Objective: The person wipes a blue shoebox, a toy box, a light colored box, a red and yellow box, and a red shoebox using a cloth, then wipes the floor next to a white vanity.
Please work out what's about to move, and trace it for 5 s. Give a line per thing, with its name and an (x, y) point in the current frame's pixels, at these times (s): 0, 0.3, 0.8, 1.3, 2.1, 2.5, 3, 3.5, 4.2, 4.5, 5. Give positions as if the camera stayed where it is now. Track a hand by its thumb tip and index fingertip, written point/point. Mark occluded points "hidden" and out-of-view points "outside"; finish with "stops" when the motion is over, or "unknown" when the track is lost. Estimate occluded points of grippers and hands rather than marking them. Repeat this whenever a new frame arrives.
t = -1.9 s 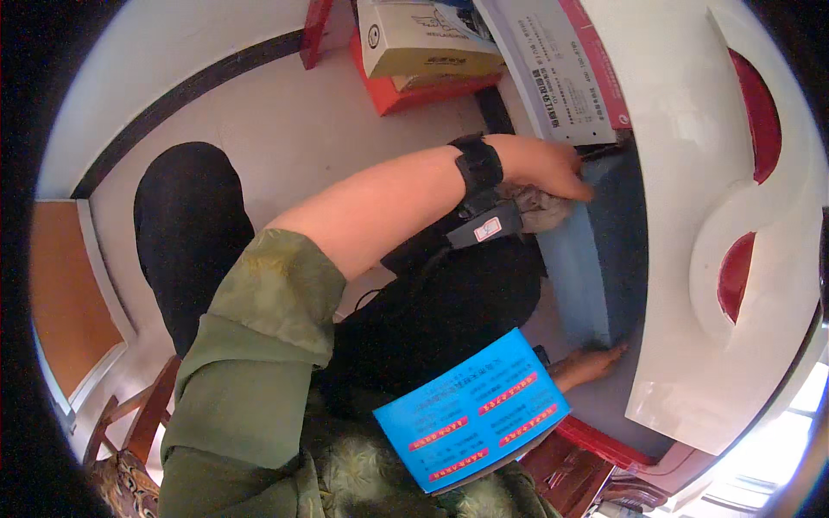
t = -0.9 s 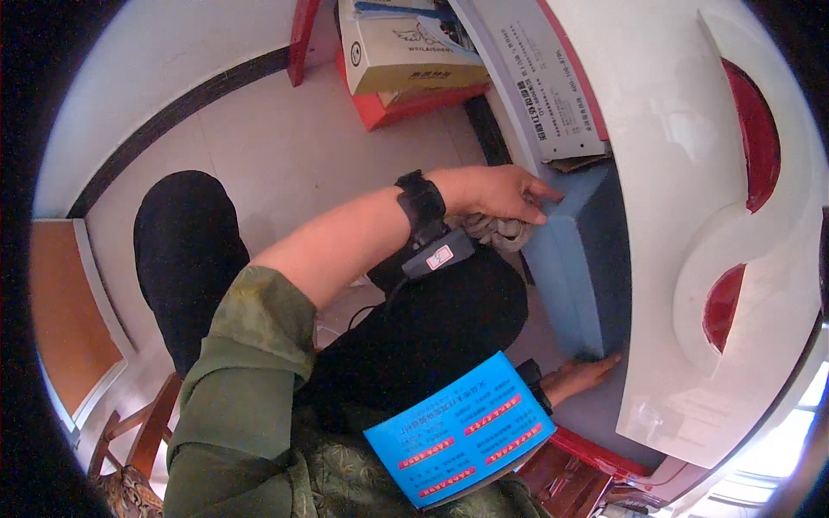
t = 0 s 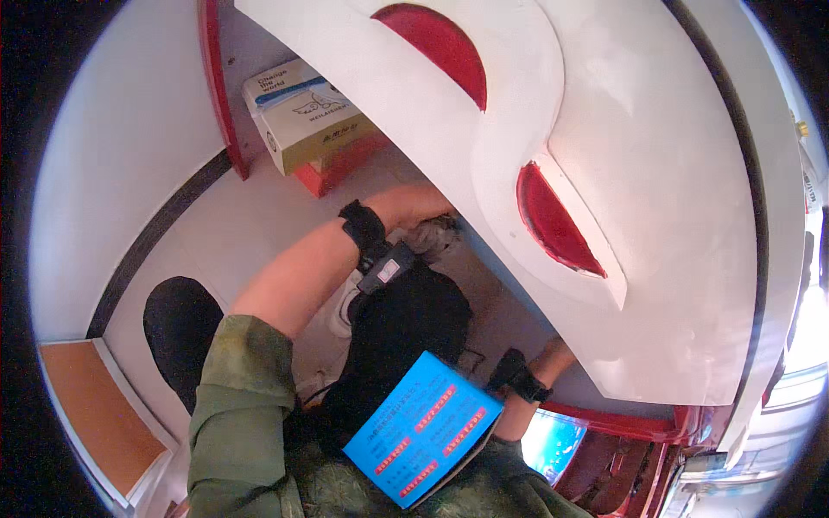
light blue shoebox: (508, 282) (506, 260) (509, 262) (522, 241) (522, 251) (510, 276) (521, 249) (523, 276) (531, 287) (520, 268) (424, 221)
grey-brown cloth: (431, 237) (424, 237) (416, 252) (420, 251) (416, 242) (416, 244) (407, 243) (400, 242) (400, 245) (385, 258) (275, 312)
left hand: (485, 183)/(489, 172) (471, 179)/(470, 188) (459, 245)/(457, 229) (462, 242)/(463, 220) (472, 197)/(474, 216) (479, 206)/(475, 220) (460, 216)/(447, 205) (456, 215)/(437, 211) (469, 230)/(427, 215) (452, 221)/(423, 231) (291, 234)/(289, 237)

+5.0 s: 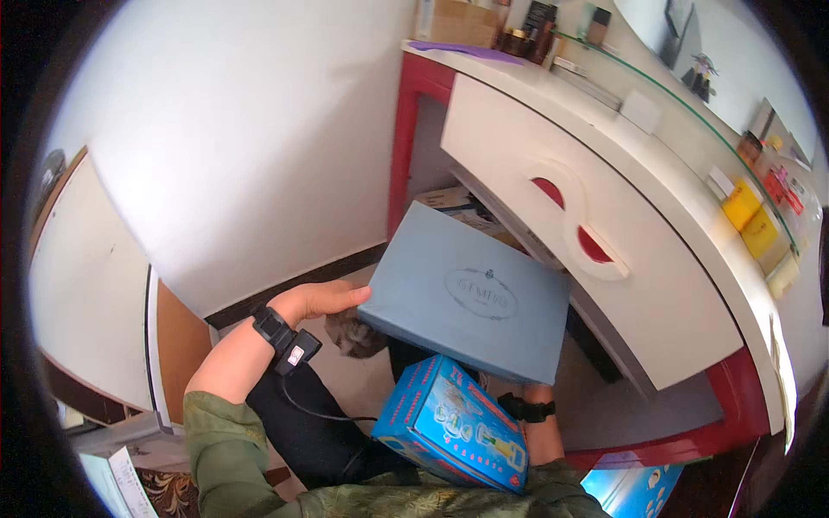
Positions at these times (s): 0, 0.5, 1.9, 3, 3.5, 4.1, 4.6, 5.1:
light blue shoebox: (469, 295) (436, 271) (451, 297) (387, 299) (381, 300) (395, 336) (417, 344) (497, 350)
bright blue toy box: (451, 425) (451, 425) (451, 425) (469, 440) (496, 447) (493, 409) (502, 416) (507, 421)
grey-brown cloth: (354, 333) (360, 365) hidden hidden hidden hidden hidden hidden
left hand: (373, 287)/(376, 301) (313, 271)/(336, 276) (311, 325)/(336, 307) (268, 336)/(289, 304) (257, 323)/(280, 298) (269, 323)/(288, 291) (266, 314)/(285, 285) (426, 309)/(441, 293)

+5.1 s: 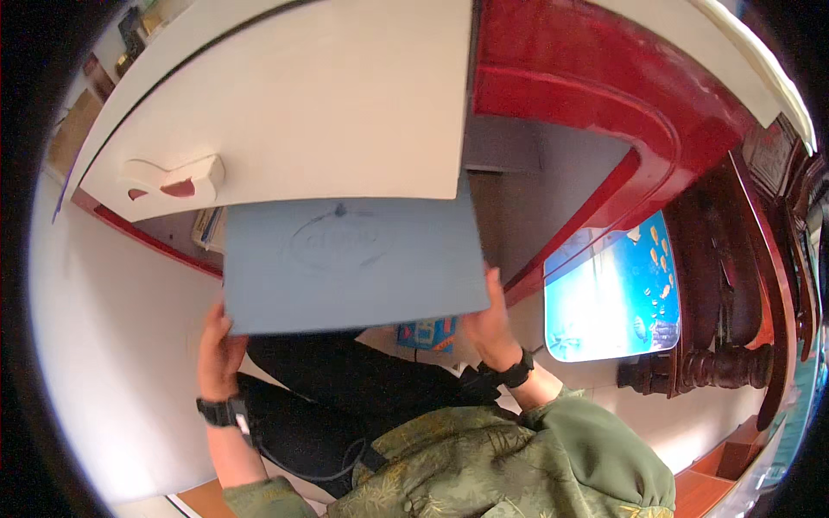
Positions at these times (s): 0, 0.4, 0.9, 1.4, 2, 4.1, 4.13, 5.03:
light blue shoebox: (350, 259) (465, 203) (509, 200) (451, 124) stops
bright blue toy box: (427, 334) (427, 334) (427, 334) (427, 334) (413, 295) (281, 287) (287, 285) (466, 164)
left hand: (219, 319)/(231, 289) (305, 198)/(308, 182) (342, 180)/(331, 158) (357, 188)/(344, 169) (359, 218)/(362, 213) (259, 229)/(270, 205) (263, 228)/(271, 205) (342, 192)/(335, 169)
right hand: (479, 273)/(454, 251) (524, 198)/(500, 187) (474, 254)/(494, 222) (458, 277)/(470, 263) (449, 307)/(453, 309) (500, 176)/(483, 153) (497, 173)/(482, 151) (451, 214)/(458, 199)

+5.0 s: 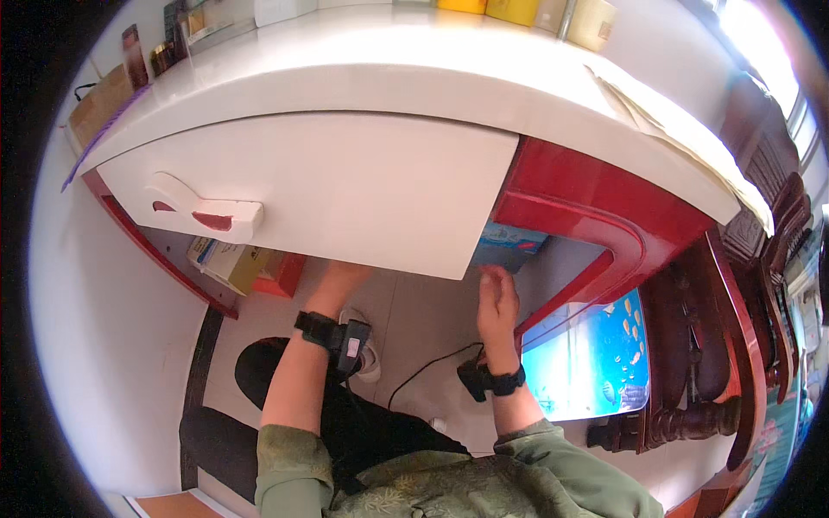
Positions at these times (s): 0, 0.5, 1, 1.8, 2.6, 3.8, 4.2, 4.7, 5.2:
bright blue toy box: (508, 240) hidden hidden hidden (294, 188) (294, 188) hidden hidden hidden
cream 'Change the world' box: (227, 263) (227, 263) (227, 263) (227, 263) (261, 241) (261, 250) (250, 248) (233, 248) (238, 204)
red shoebox: (284, 276) (284, 276) (284, 276) (284, 276) (258, 287) (266, 288) (308, 286) (331, 278) (320, 234)
round plastic hand fans: hidden hidden (232, 221) (232, 221) (232, 221) (250, 215) (256, 209) (238, 209) (247, 163)
left hand: (374, 241)/(374, 219) (398, 234)/(395, 215) (370, 208)/(368, 183) (221, 331)/(235, 328) (237, 292)/(251, 289) (279, 295)/(281, 292) (221, 307)/(233, 307) (209, 267)/(208, 264) (200, 264)/(205, 265)
right hand: (483, 278)/(486, 267) (483, 242)/(482, 235) (459, 227)/(463, 216) (308, 256)/(310, 255) (334, 196)/(341, 195) (339, 250)/(336, 250) (334, 255)/(329, 256) (361, 226)/(365, 223) (352, 234)/(354, 232)

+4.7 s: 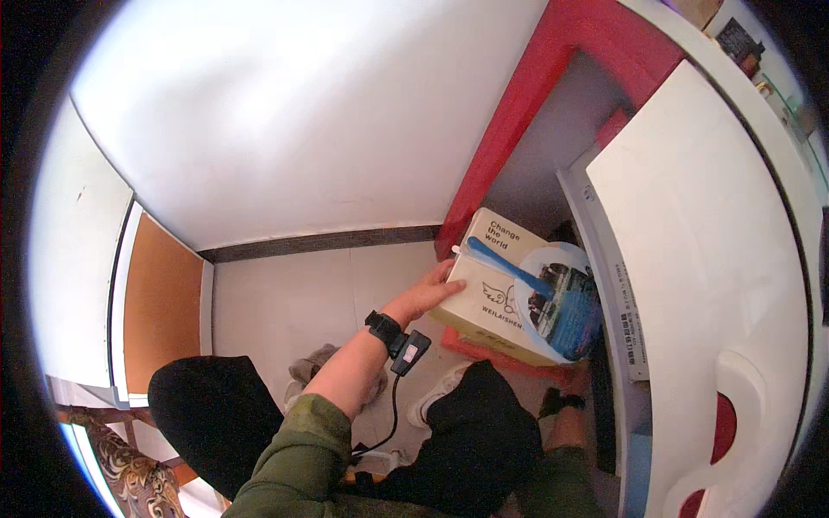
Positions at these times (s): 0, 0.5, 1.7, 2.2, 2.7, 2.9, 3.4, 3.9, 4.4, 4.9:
grey-brown cloth: (317, 366) (317, 366) (317, 366) (317, 366) (426, 398) (486, 408) (635, 296) (644, 278) (694, 191) (617, 179)
cream 'Change the world' box: (499, 291) (555, 285) (518, 287) (535, 272) (556, 281) stops
red shoebox: (499, 356) (547, 358) hidden (532, 324) (484, 364) stops
round plastic hand fans: (554, 302) (611, 296) (588, 280) (620, 233) (688, 217) (688, 217) (688, 217) (515, 216) (517, 201) hidden
left hand: (467, 280)/(465, 261) (464, 266)/(462, 257) (433, 298)/(422, 294) (361, 342)/(360, 342) (463, 398)/(447, 398) (556, 374)/(541, 371) (807, 257)/(801, 255) (444, 255)/(432, 238) (481, 248)/(449, 237) unknown
right hand: (562, 367)/(565, 365) (551, 363)/(553, 361) (540, 316)/(529, 321) (555, 262)/(533, 264) (634, 295)/(617, 297) (675, 276)/(658, 274) (659, 373)/(644, 329) (739, 197)/(720, 183) (754, 170)/(739, 158) (709, 153)/(682, 132)

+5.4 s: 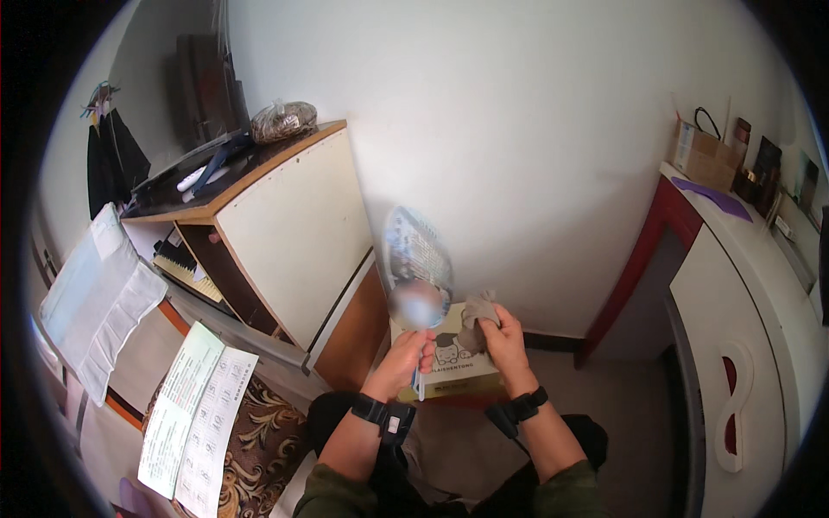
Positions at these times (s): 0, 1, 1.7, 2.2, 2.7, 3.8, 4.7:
grey-brown cloth: (477, 321) (538, 292) (499, 310) (470, 331) (407, 372) (477, 336) (441, 320)
cream 'Change the world' box: (451, 352) (451, 352) (451, 352) (451, 352) (451, 352) (448, 347) (479, 336)
round plastic hand fans: (417, 265) (489, 358) (439, 353) (387, 330) (263, 165) hidden hidden
left hand: (429, 331)/(438, 339) (440, 403)/(436, 391) (382, 401)/(378, 387) (322, 401)/(311, 383) (205, 226)/(200, 230) (411, 351)/(403, 352) (428, 349)/(429, 345)
right hand: (482, 318)/(478, 306) (560, 298)/(532, 292) (504, 311)/(497, 299) (482, 320)/(485, 306) (322, 259)/(328, 206) (477, 362)/(479, 336) (440, 340)/(444, 323)

